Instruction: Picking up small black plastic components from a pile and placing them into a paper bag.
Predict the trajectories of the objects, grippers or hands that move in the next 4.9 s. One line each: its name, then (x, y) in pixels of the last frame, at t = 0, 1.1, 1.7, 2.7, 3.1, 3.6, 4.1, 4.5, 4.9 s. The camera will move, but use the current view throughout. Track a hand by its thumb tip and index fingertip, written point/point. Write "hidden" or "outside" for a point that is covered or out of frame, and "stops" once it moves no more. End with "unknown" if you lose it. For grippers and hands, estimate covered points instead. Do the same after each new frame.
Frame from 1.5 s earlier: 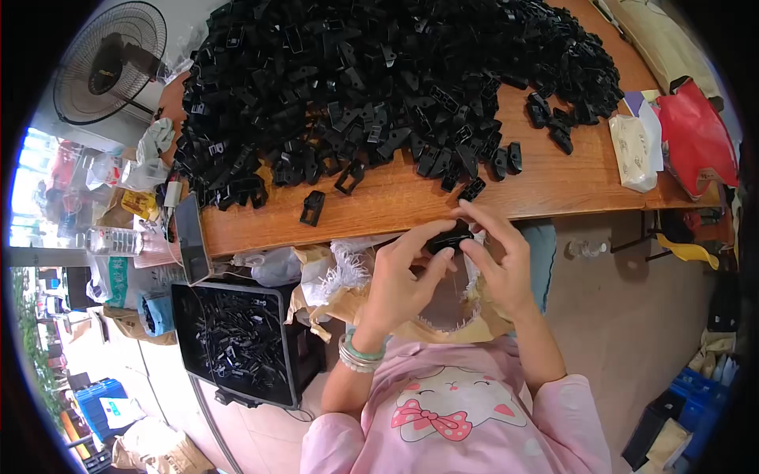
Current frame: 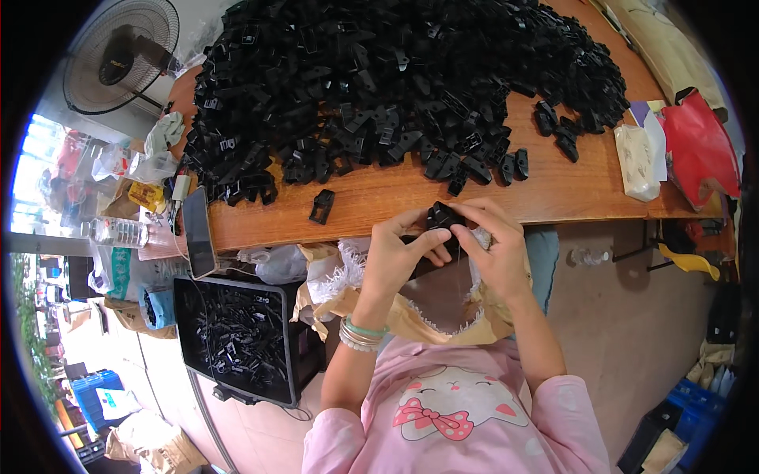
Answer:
black plastic frame piece: (321, 206) (322, 203) (453, 214) (455, 235) (451, 239) (448, 225) hidden hidden hidden
black plastic insert piece: hidden (473, 165) (455, 186) (456, 188) (456, 188) (456, 188) (455, 193) (441, 204) (434, 207)
left hand: (442, 231)/(441, 215) (332, 203)/(313, 196) (456, 225)/(444, 204) (455, 248)/(453, 221) (450, 250)/(444, 223) (445, 231)/(436, 208) (400, 145)/(391, 133) (431, 210)/(427, 177) (440, 219)/(429, 194)
right hand: (457, 229)/(457, 207) (484, 183)/(488, 169) (481, 173)/(471, 154) (474, 235)/(474, 221) (469, 247)/(466, 224) (456, 230)/(457, 202) (467, 203)/(463, 183) (449, 217)/(452, 196) (451, 217)/(450, 196)

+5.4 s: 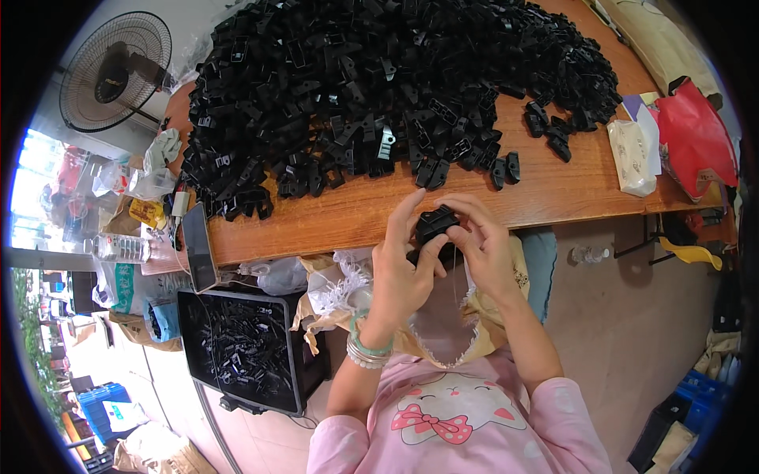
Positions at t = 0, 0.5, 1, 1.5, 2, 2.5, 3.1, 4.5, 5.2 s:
black plastic frame piece: hidden hidden hidden (397, 177) (420, 230) (423, 241) (430, 242) hidden hidden
black plastic insert piece: hidden hidden (440, 216) (437, 209) (433, 227) (431, 233) (438, 237) hidden hidden
black plastic insert piece: hidden hidden (435, 194) (435, 194) (435, 194) (435, 194) (435, 194) (427, 220) (436, 240)
black plastic frame piece: hidden hidden hidden hidden hidden hidden hidden (422, 231) (427, 246)
left hand: (435, 236)/(421, 193) (362, 141)/(347, 129) (416, 161)/(389, 138) (393, 189)/(390, 180) (421, 243)/(427, 229) (425, 252)/(429, 234) (432, 244)/(428, 224) (430, 235)/(429, 227) (429, 250)/(423, 233)
right hand: (445, 228)/(442, 201) (454, 209)/(449, 186) (438, 223)/(447, 205) (446, 220)/(453, 208) (446, 240)/(443, 221) (446, 247)/(443, 230) (442, 248)/(439, 216) (449, 223)/(442, 214) (444, 245)/(437, 226)

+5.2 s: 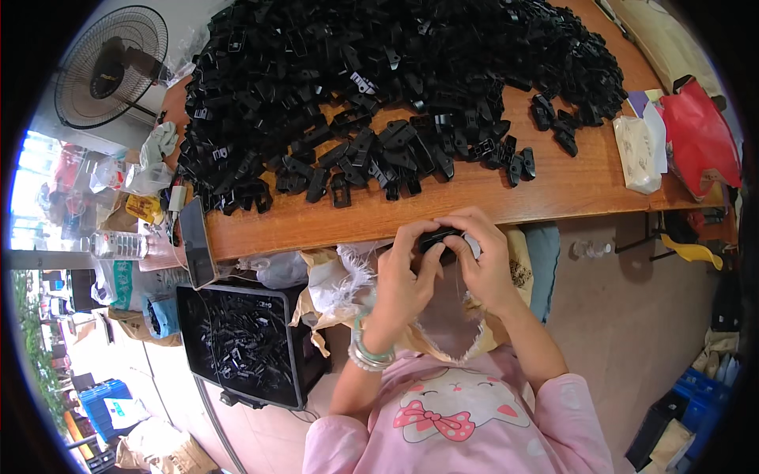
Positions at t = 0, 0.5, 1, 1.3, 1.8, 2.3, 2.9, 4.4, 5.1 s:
black plastic insert piece: (515, 169) (512, 169) (477, 210) (448, 231) (439, 227) hidden hidden hidden hidden
black plastic frame piece: hidden hidden (421, 223) (432, 237) (430, 231) hidden hidden hidden hidden
black plastic insert piece: (528, 164) (529, 160) (532, 164) (532, 164) (532, 164) (530, 164) (494, 200) hidden hidden
black plastic frame piece: hidden hidden hidden hidden hidden (360, 142) (434, 213) hidden hidden
black plastic insert piece: hidden hidden hidden hidden hidden hidden (506, 164) (506, 169) (504, 183)
black plastic frame piece: hidden hidden hidden hidden hidden hidden hidden (359, 149) (426, 230)
left hand: (434, 244)/(428, 227) (372, 184)/(378, 172) (423, 239)/(415, 216) (439, 251)/(437, 223) (425, 226)/(423, 213) (363, 146)/(346, 138) (437, 223)/(435, 195) (370, 149)/(363, 141) (438, 240)/(430, 221)
right hand: (449, 239)/(442, 220) (525, 181)/(519, 161) (478, 224)/(484, 199) (456, 236)/(451, 218) (451, 232)/(452, 201) (539, 166)/(529, 144) (491, 206)/(485, 181) (521, 176)/(510, 153) (499, 192)/(506, 179)

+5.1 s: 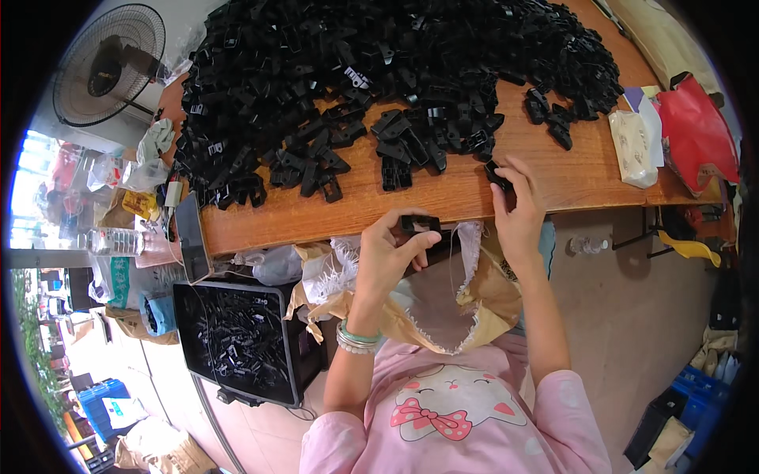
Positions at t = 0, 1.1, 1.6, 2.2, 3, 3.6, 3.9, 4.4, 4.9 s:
black plastic frame piece: (331, 187) (331, 187) (339, 192) (409, 221) (439, 225) (434, 231) stops
black plastic insert piece: hidden hidden hidden (456, 160) (440, 212) (444, 221) stops
left hand: (432, 233)/(424, 215) (334, 193)/(336, 203) (353, 195)/(328, 190) (411, 226)/(406, 217) (440, 235)/(435, 215) (435, 243)/(435, 227) (437, 246)/(432, 218) (436, 240)/(431, 214) (431, 236)/(423, 210)
right hand: (493, 186)/(500, 173) (454, 173)/(439, 152) (466, 174)/(452, 149) (457, 169)/(455, 150) (460, 211)/(449, 198) (459, 233)/(459, 213) (452, 238)/(449, 215) (450, 239)/(440, 221) (447, 236)/(442, 207)

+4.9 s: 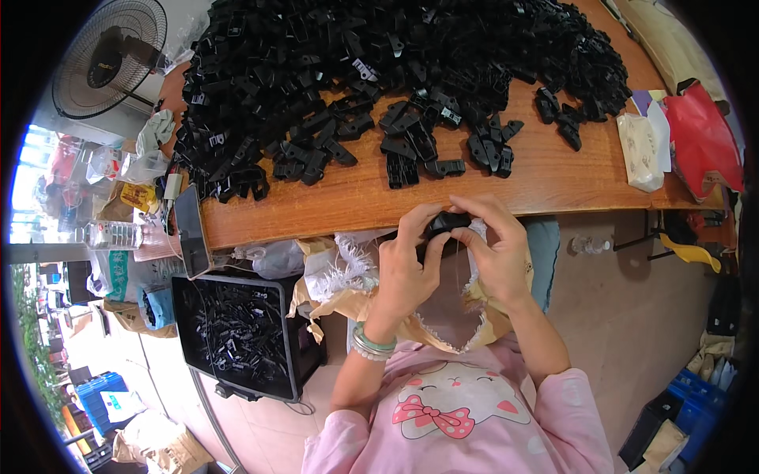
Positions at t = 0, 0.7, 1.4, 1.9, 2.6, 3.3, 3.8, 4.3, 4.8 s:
black plastic insert piece: hidden (410, 175) (430, 204) (437, 215) (432, 219) hidden hidden hidden hidden
black plastic frame piece: hidden (397, 155) (391, 200) (424, 213) (423, 224) hidden hidden hidden hidden
black plastic insert piece: hidden hidden (392, 180) (392, 180) (392, 180) (391, 182) (415, 177) (420, 201) (450, 220)
black plastic frame piece: hidden hidden hidden hidden hidden (322, 170) (381, 198) (408, 204) (440, 226)
left hand: (439, 233)/(431, 206) (383, 158)/(386, 143) (388, 208)/(377, 205) (426, 228)/(418, 205) (424, 230)/(417, 203) (328, 170)/(319, 183) (384, 212)/(371, 189) (416, 216)/(407, 194) (440, 236)/(437, 213)
right hand: (455, 233)/(451, 204) (417, 191)/(412, 168) (434, 217)/(437, 197) (449, 220)/(447, 197) (436, 226)/(429, 193) (404, 195)/(385, 166) (427, 187)/(427, 171) (435, 208)/(430, 194) (455, 232)/(453, 207)

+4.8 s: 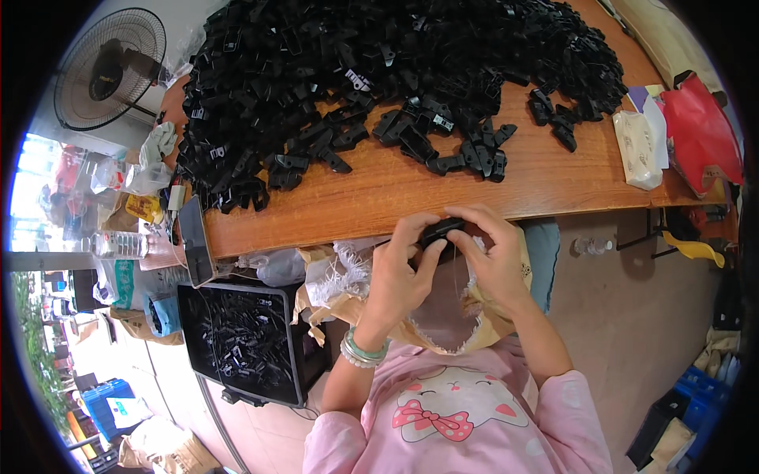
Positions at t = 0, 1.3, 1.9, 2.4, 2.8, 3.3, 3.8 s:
black plastic frame piece: hidden hidden (452, 215) (453, 222) (452, 242) (448, 252) (446, 254)
black plastic insert piece: hidden hidden hidden hidden (502, 198) (461, 248) (455, 248)
left hand: (435, 242)/(431, 220) (472, 209)/(470, 189) (463, 219)/(449, 201) (475, 233)/(464, 213) (462, 253)/(456, 227) (458, 266)/(451, 236) (456, 262)/(443, 230)
right hand: (450, 238)/(448, 213) (425, 111)/(427, 84) (557, 99)/(559, 87) (541, 141)/(539, 122) (497, 202)/(499, 182) (462, 258)/(465, 236) (459, 260)/(458, 223)

